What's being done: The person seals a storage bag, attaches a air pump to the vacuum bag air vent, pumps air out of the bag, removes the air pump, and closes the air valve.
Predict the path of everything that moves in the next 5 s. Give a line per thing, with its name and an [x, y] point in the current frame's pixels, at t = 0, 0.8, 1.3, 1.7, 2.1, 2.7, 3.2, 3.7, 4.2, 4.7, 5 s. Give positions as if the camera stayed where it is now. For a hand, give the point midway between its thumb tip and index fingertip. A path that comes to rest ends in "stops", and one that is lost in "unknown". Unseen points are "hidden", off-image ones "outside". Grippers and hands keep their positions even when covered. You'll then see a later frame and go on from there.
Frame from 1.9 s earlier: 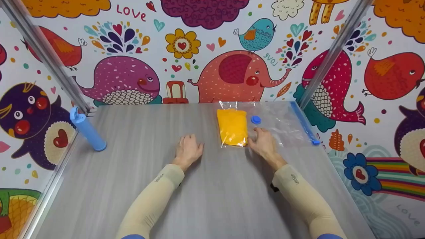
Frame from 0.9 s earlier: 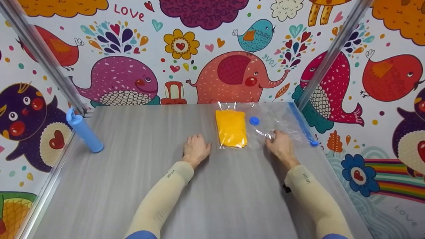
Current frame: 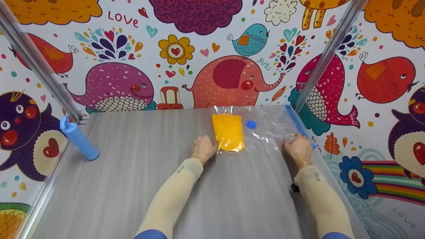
clear vacuum storage bag with yellow cloth: [260, 128] [259, 128] [258, 129] [256, 129] [254, 130] [251, 131] [247, 132] [241, 133] [237, 135] [229, 137] [223, 138]
small blue slider clip: [313, 146] hidden hidden hidden hidden hidden hidden hidden [288, 159] [282, 161] [278, 160]
left hand: [214, 149] [220, 146] [218, 147] [215, 147] [211, 147] [207, 148] [202, 148] [194, 150] [189, 151] [180, 156] [173, 160]
right hand: [289, 141] [298, 144] [296, 146] [295, 147] [292, 149] [290, 149] [296, 150] [290, 151] [285, 153] [277, 155] [273, 155]

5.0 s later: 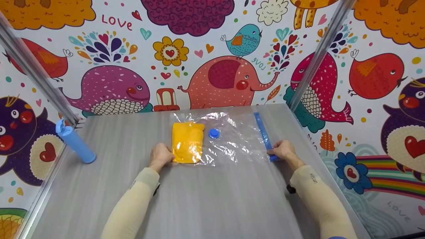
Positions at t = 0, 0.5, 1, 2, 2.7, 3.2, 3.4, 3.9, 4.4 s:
clear vacuum storage bag with yellow cloth: [220, 138] [213, 140] [205, 143] [195, 147] [194, 146] [195, 146] [194, 146] stops
small blue slider clip: [274, 158] [267, 158] [261, 159] [251, 162] [249, 153] [246, 149] [243, 149] [239, 151] [230, 151]
left hand: [170, 161] [164, 166] [155, 170] [144, 171] [180, 160] [217, 160] [228, 157] [232, 150] [230, 153]
right hand: [269, 154] [263, 153] [257, 156] [248, 159] [246, 150] [243, 146] [241, 146] [237, 147] [234, 150]

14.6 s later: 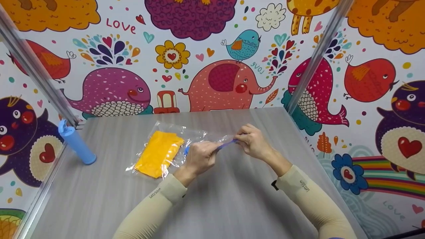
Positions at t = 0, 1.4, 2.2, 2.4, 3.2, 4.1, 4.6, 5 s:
small blue slider clip: [236, 141] [238, 140] [240, 139] [240, 139] [241, 139] [242, 138] stops
right hand: [233, 143] [235, 142] [236, 141] [237, 140] [238, 141] [239, 140] stops

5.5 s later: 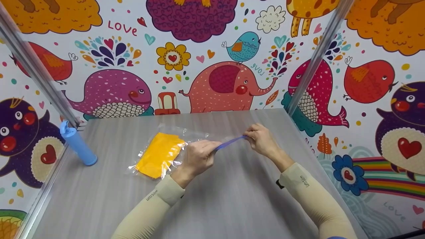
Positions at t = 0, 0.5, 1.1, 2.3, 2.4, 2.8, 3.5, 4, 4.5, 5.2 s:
small blue slider clip: [246, 137] [246, 136] [248, 136] [249, 136] [249, 136] [250, 136] [252, 136] [254, 137] [256, 133] hidden
right hand: [242, 140] [243, 139] [244, 139] [247, 138] [247, 138] [247, 139] [249, 140] [252, 140] [253, 136] [251, 141]

